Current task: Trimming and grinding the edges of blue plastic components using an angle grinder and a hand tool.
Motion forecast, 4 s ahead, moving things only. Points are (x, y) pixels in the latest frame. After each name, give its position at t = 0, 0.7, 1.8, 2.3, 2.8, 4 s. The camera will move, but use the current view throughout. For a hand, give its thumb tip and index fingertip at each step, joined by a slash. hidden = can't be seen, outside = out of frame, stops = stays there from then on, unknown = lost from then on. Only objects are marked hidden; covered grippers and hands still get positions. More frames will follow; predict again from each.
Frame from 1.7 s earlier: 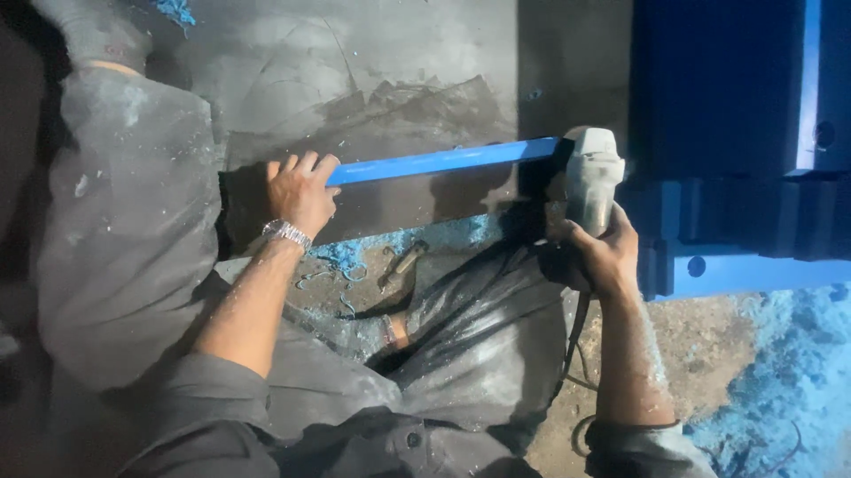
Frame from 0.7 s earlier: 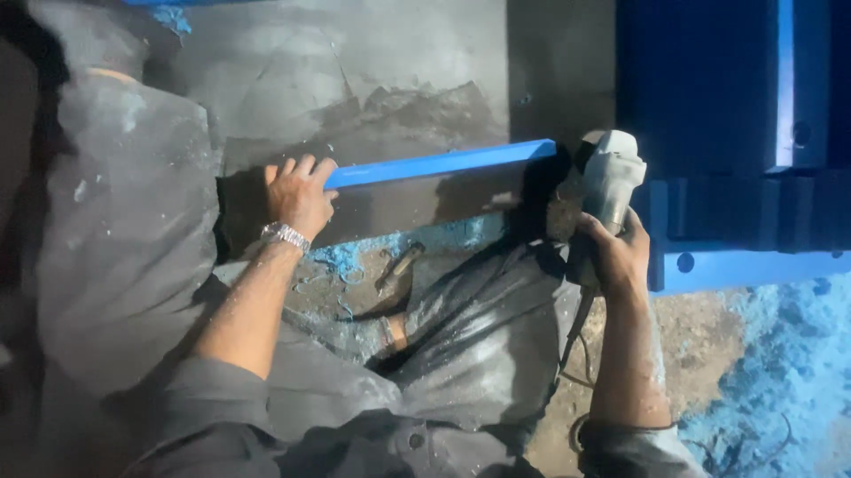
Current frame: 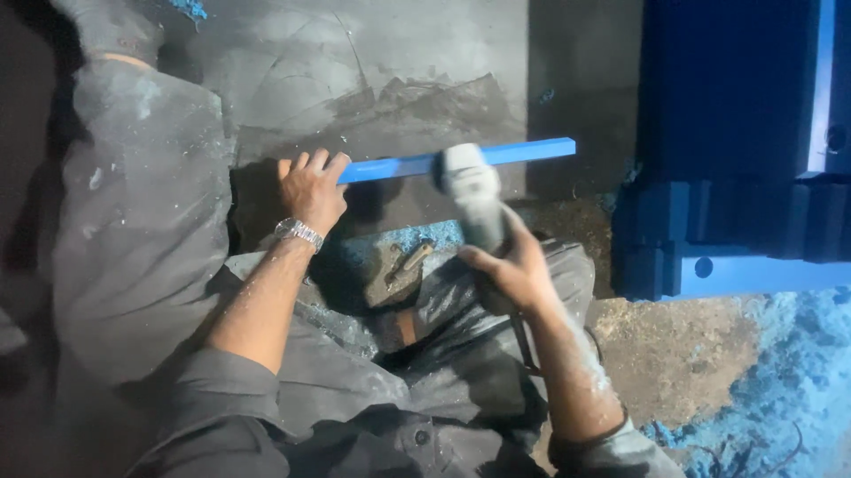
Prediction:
blue plastic bar with two holes: (432, 163) (464, 164) (473, 163) (487, 165) (482, 165) (487, 171)
grey angle grinder: (476, 210) (614, 220) (473, 212) (430, 219) (469, 220) (435, 244)
left hand: (344, 185)/(345, 167) (383, 189)/(382, 166) (353, 190)/(363, 171) (379, 194)/(364, 174) (364, 195)/(368, 172) (368, 185)/(369, 171)
right hand: (468, 249)/(497, 201) (589, 244)/(608, 219) (455, 254)/(492, 209) (416, 263)/(450, 212) (442, 255)/(474, 214) (425, 290)/(449, 236)

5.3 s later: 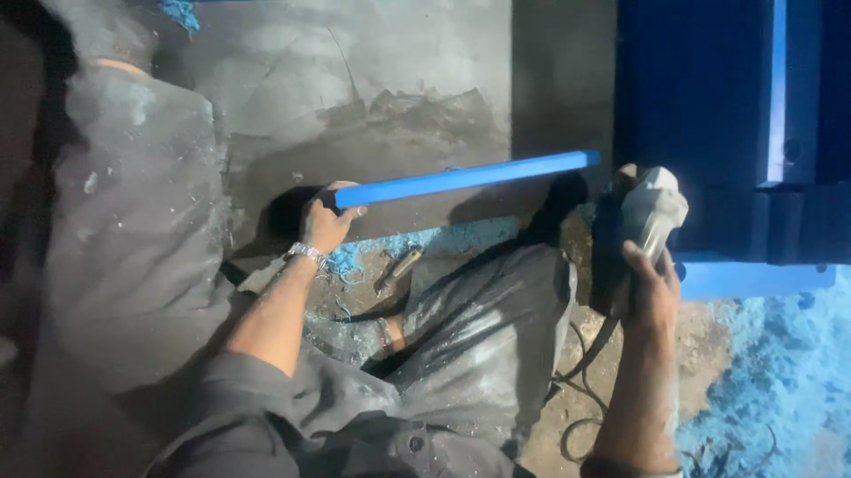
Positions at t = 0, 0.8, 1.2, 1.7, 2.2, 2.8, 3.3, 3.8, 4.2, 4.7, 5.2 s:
blue plastic bar with two holes: (465, 178) (518, 187) (525, 189) (530, 191) (512, 180) (510, 183) (523, 192) (516, 185) (504, 185) (513, 195) (511, 196)
grey angle grinder: (644, 232) (672, 333) (662, 341) (666, 330) (618, 335) (596, 344) (683, 359) (576, 351) (628, 349) (639, 365) (553, 390)
left hand: (358, 205)/(357, 189) (494, 225)/(529, 191) (511, 234)/(537, 201) (536, 242)/(543, 204) (537, 250)/(543, 197) (531, 236)/(544, 201) (509, 238)/(544, 209) (530, 249)/(545, 208) (514, 251)/(542, 215) (522, 269)/(541, 226) (507, 261)/(531, 241)
right hand: (629, 249)/(640, 230) (628, 390)/(667, 328) (615, 406)/(668, 332) (619, 405)/(675, 325) (585, 418)/(639, 326) (570, 424)/(619, 333) (634, 420)/(672, 354) (549, 432)/(592, 343) (582, 424)/(627, 352) (595, 435)/(630, 365) (547, 477)/(590, 390)

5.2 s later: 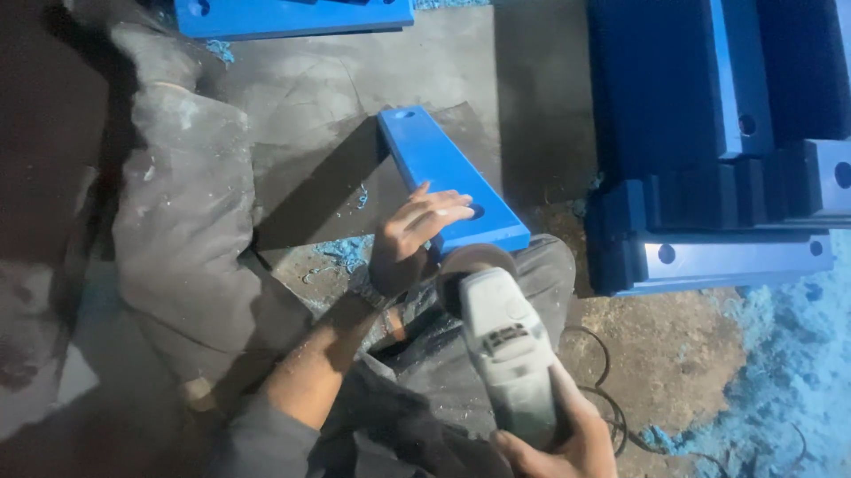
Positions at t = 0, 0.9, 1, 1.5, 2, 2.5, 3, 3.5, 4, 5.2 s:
blue plastic bar with two holes: (445, 173) (436, 160) (442, 157) (413, 147) (381, 175) (385, 189) (383, 198) (386, 198) (382, 199) (443, 199)
grey angle grinder: (508, 352) (609, 333) (607, 332) (630, 315) (579, 316) (531, 254) (543, 218) (541, 218) (488, 219) (516, 228)
left hand: (448, 226)/(467, 210) (439, 195)/(427, 159) (432, 169)/(425, 143) (473, 146)/(468, 120) (433, 183)/(435, 158) (357, 210)/(348, 194) (355, 214)/(348, 199) (357, 216)/(351, 199) (356, 215)/(349, 198) (410, 213)/(411, 198)
right hand: (503, 428)/(543, 351) (587, 380)/(608, 339) (586, 375)/(604, 337) (601, 367)/(599, 336) (566, 361)/(560, 334) (508, 281)/(528, 258) (524, 239)/(544, 214) (520, 237)/(541, 212) (475, 249)/(502, 212) (496, 250)/(514, 227)

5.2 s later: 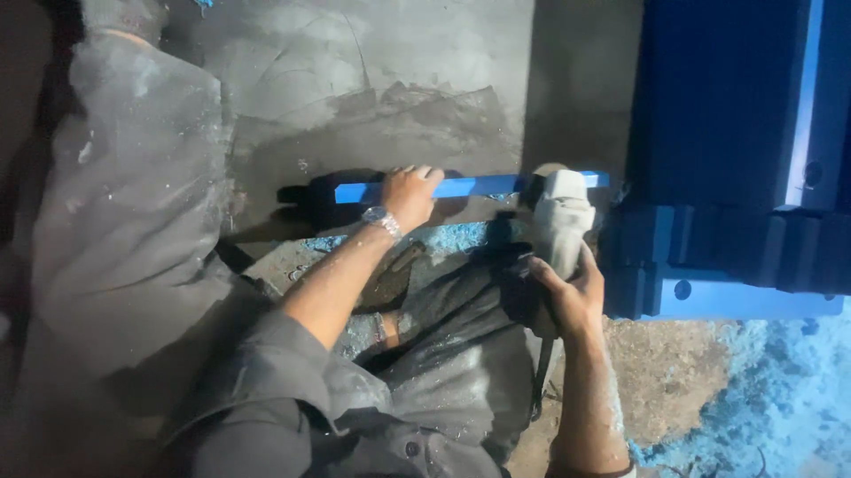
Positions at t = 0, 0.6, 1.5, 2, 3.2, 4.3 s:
grey angle grinder: (560, 239) (497, 236) (481, 229) (416, 231) (455, 251) (562, 243)
left hand: (433, 198)/(436, 182) (364, 205)/(358, 185) (357, 196)/(357, 179) (364, 199)/(348, 176) (351, 191)/(362, 185) (376, 198)/(369, 172)
right hand: (536, 262)/(556, 235) (480, 263)/(508, 231) (458, 259)/(482, 226) (403, 271)/(437, 224) (434, 288)/(459, 248) (542, 260)/(549, 247)

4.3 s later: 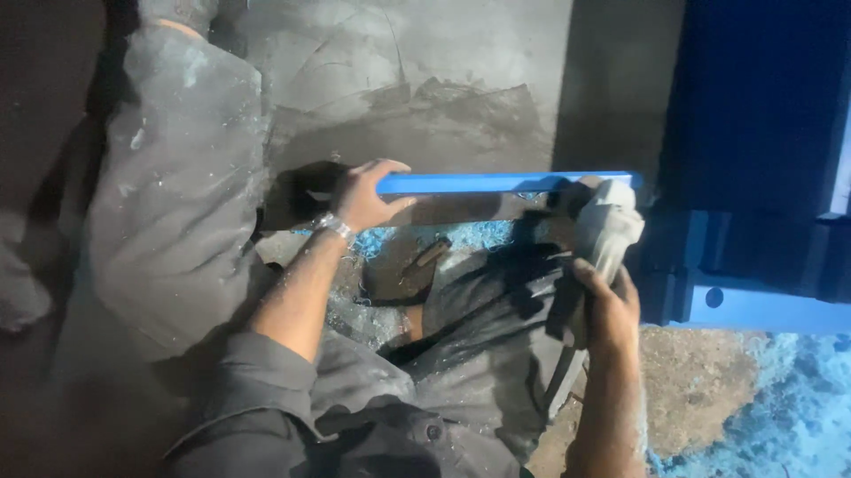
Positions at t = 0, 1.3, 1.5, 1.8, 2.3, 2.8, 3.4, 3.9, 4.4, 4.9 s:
blue plastic bar with two holes: (505, 183) (442, 189) (444, 187) (454, 179) (430, 123) (562, 179) (574, 185) (579, 175) (569, 176) (569, 170)
grey angle grinder: (601, 250) (597, 235) (658, 251) (654, 292) (624, 298) (641, 332) (668, 349) (616, 341) (662, 342) (672, 341)
left hand: (412, 198)/(406, 171) (394, 203)/(385, 188) (395, 201)/(388, 186) (355, 199)/(343, 175) (334, 156)/(316, 120) (547, 219)/(587, 185) (585, 247)/(607, 212) (609, 261)/(627, 216) (595, 252)/(619, 209) (570, 240)/(615, 202)
right hand: (581, 266)/(586, 253) (583, 245)/(586, 233) (641, 256)/(637, 250) (647, 306)/(639, 289) (613, 322)/(614, 295) (610, 363)/(627, 325) (621, 392)/(649, 347) (573, 394)/(610, 337) (610, 390)/(639, 346) (615, 387)/(646, 343)

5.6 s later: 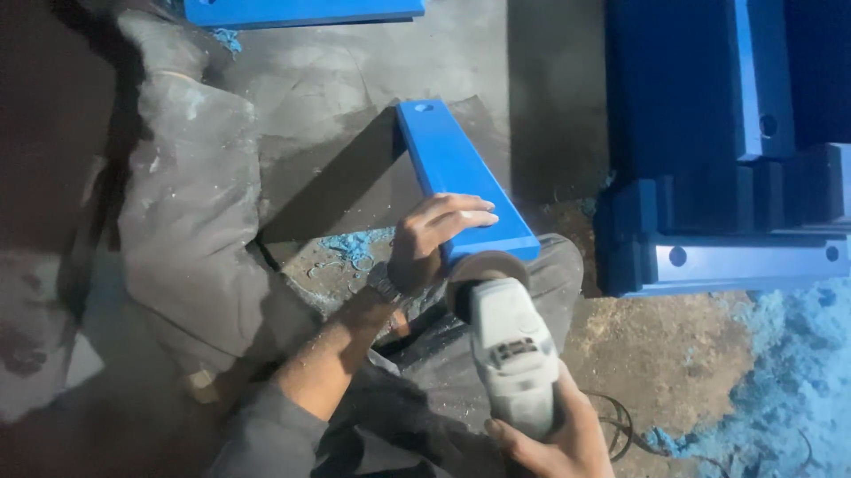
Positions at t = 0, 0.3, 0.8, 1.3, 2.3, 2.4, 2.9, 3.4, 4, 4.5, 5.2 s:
blue plastic bar with two holes: (456, 173) (453, 172) (401, 162) (331, 195) (395, 198) (396, 198) (397, 204) (407, 198) (416, 184) (418, 203) outside
grey angle grinder: (512, 352) (520, 342) (639, 331) (627, 305) (576, 149) (564, 147) (556, 138) (576, 146) stops
left hand: (476, 236)/(488, 219) (466, 235)/(485, 219) (393, 217)/(339, 161) (262, 250)/(237, 221) (310, 203)/(291, 193) (309, 204)/(291, 193) (307, 204)/(281, 189) (308, 198)/(286, 183) (295, 178)/(279, 162) (311, 194)/(312, 194) (285, 73)/(295, 76)
right hand: (498, 423)/(520, 350) (499, 409)/(517, 341) (629, 375)/(615, 337) (649, 403)/(596, 319) (562, 204)/(596, 153) (553, 202)/(581, 153) (539, 195)/(573, 150) (496, 184)/(517, 179) (517, 181)/(528, 185) (522, 203)/(521, 209) (541, 61)/(535, 59)

